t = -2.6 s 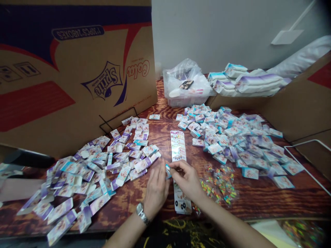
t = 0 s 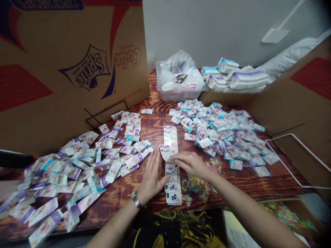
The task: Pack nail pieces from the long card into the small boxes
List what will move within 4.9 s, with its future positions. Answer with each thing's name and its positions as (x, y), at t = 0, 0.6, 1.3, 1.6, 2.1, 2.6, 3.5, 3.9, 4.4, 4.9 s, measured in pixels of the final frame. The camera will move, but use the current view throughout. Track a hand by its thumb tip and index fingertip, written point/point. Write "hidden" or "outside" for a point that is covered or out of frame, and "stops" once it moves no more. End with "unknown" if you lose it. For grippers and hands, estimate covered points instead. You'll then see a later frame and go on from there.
small white box with blue ends: (142, 145) (142, 145) (142, 145) (142, 145) (142, 145) (142, 145) (158, 162) (160, 167) stops
long nail sticker card: (170, 160) (161, 172) (161, 171) (177, 174) (200, 162) (191, 157) (171, 157) hidden hidden hidden
small clear bag of colorful beads: hidden hidden hidden hidden hidden (194, 163) (177, 163) (167, 163) (167, 162) (164, 161)
left hand: (168, 174)/(162, 155) (157, 162)/(162, 163) (163, 172)/(163, 166) (172, 176)/(174, 170) (168, 175)/(170, 170) (153, 160)/(154, 153) (159, 168)/(162, 155) (163, 174)/(166, 160) (161, 170)/(165, 156) (158, 171)/(162, 157)
right hand: (175, 161)/(168, 160) (167, 184)/(159, 185) (166, 176)/(162, 173) (180, 178)/(175, 175) (200, 162)/(201, 159) (191, 158)/(191, 153) (171, 164)/(164, 163) (172, 169)/(165, 170) (171, 163)/(166, 158) (165, 164)/(164, 161)

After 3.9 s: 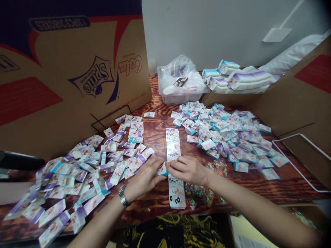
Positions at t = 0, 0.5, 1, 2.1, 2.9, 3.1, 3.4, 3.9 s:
small white box with blue ends: (162, 169) (164, 167) (163, 167) (166, 168) (164, 167) (163, 165) (163, 166) (161, 162)
left hand: (165, 176)/(168, 162) (164, 172)/(167, 158) (160, 173)/(164, 159) (163, 175)/(168, 165) (163, 173)/(163, 157) (163, 172)/(161, 155) (163, 171)/(161, 155) (161, 169)/(158, 152)
right hand: (174, 171)/(167, 172) (173, 165)/(168, 160) (168, 166)/(166, 164) (168, 168)/(167, 159) (166, 165)/(163, 163) (169, 164)/(164, 159) (169, 166)/(163, 162) (168, 174)/(161, 163)

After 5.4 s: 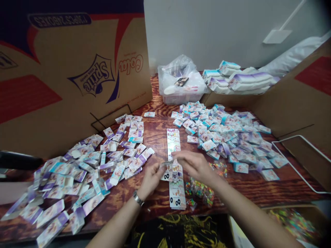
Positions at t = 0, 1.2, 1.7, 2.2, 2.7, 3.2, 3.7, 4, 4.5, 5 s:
small white box with purple ends: (137, 163) (137, 163) (137, 163) (137, 163) (137, 163) (137, 163) (142, 163) (152, 176) (156, 180) (161, 177)
long nail sticker card: (172, 171) (190, 178) (193, 173) (197, 155) (197, 161) (202, 159) (174, 162) (164, 166) (165, 169) hidden
small clear bag of colorful beads: hidden hidden hidden hidden (196, 165) (198, 164) (173, 166) (171, 166) (167, 166) (166, 167)
left hand: (167, 166)/(168, 171) (169, 173)/(170, 169) (168, 177)/(169, 173) (168, 180)/(169, 175) (168, 180)/(169, 177) (164, 165)/(167, 159) (148, 166)/(144, 156) (151, 165)/(159, 168) (154, 165)/(166, 175) (161, 171)/(163, 167)
right hand: (178, 162)/(171, 160) (188, 179)/(189, 182) (193, 173)/(192, 173) (199, 158)/(196, 159) (197, 164)/(197, 163) (202, 161)/(201, 160) (176, 163)/(173, 163) (171, 167)/(165, 165) (173, 178)/(163, 178) (168, 169)/(168, 163)

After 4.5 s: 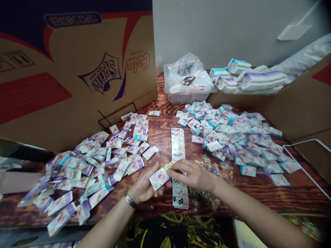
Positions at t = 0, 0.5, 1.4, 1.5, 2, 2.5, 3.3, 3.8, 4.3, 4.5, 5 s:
small white box with purple ends: (160, 178) (165, 176) (167, 172) (168, 172) (170, 170) (168, 171) (168, 170) (167, 169) (167, 170) (166, 170) (179, 156)
left hand: (158, 164)/(170, 174) (165, 169)/(167, 166) (168, 177)/(169, 162) (167, 178)/(170, 164) (165, 179)/(171, 167) (164, 178)/(167, 163) (165, 175)/(162, 158) (168, 175)/(162, 156) (166, 177)/(164, 158) (166, 176)/(163, 157) (167, 174)/(161, 154)
right hand: (177, 177)/(167, 176) (172, 168)/(172, 162) (175, 170)/(169, 169) (176, 169)/(170, 163) (173, 171)/(169, 164) (170, 167)/(168, 165) (172, 174)/(169, 164) (173, 172)/(168, 166) (173, 178)/(165, 169) (172, 174)/(166, 168) (187, 153)/(185, 147)

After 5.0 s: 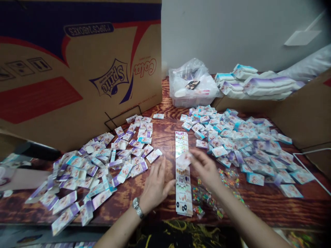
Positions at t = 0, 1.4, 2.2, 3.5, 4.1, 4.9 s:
small white box with purple ends: (184, 161) (253, 115) stops
long nail sticker card: (183, 176) (175, 176) (172, 177) (199, 167) (192, 170) (186, 166)
left hand: (172, 178)/(165, 157) (174, 169)/(175, 172) (174, 177)/(173, 169) (182, 181)/(182, 178) (184, 169)/(183, 171) (159, 160)/(155, 152)
right hand: (192, 157)/(190, 151) (185, 177)/(178, 176) (178, 181)/(174, 179) (202, 169)/(201, 167) (193, 172)/(191, 171) (185, 168)/(185, 168)

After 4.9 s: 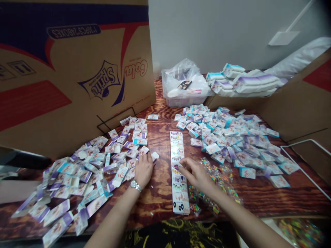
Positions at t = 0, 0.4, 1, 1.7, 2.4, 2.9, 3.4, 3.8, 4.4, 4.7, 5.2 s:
small white box with purple ends: (153, 157) (161, 164) (164, 169) (167, 171) (170, 170) (169, 175) (170, 172) (170, 170) (167, 170) (168, 169) (172, 166)
long nail sticker card: (180, 165) (168, 161) hidden hidden hidden hidden hidden hidden hidden hidden hidden
small clear bag of colorful beads: (178, 169) (174, 168) (168, 166) (168, 167) hidden hidden hidden hidden hidden hidden hidden
left hand: (154, 161)/(151, 153) (158, 170)/(160, 158) (164, 175)/(166, 161) (164, 176)/(166, 163) (165, 178)/(170, 163) (168, 180)/(172, 168) (168, 179)/(171, 169) (166, 177)/(170, 166) (166, 175)/(166, 160) (167, 175)/(164, 158) (171, 178)/(165, 156)
right hand: (180, 167)/(180, 167) (174, 165)/(166, 161) (173, 165)/(168, 163) (171, 168)/(169, 165) (174, 178)/(167, 176) (175, 177)/(170, 174) (174, 169)/(171, 160) (173, 170)/(171, 163) (171, 169)/(167, 166) (173, 174)/(167, 163) (177, 160)/(176, 156)

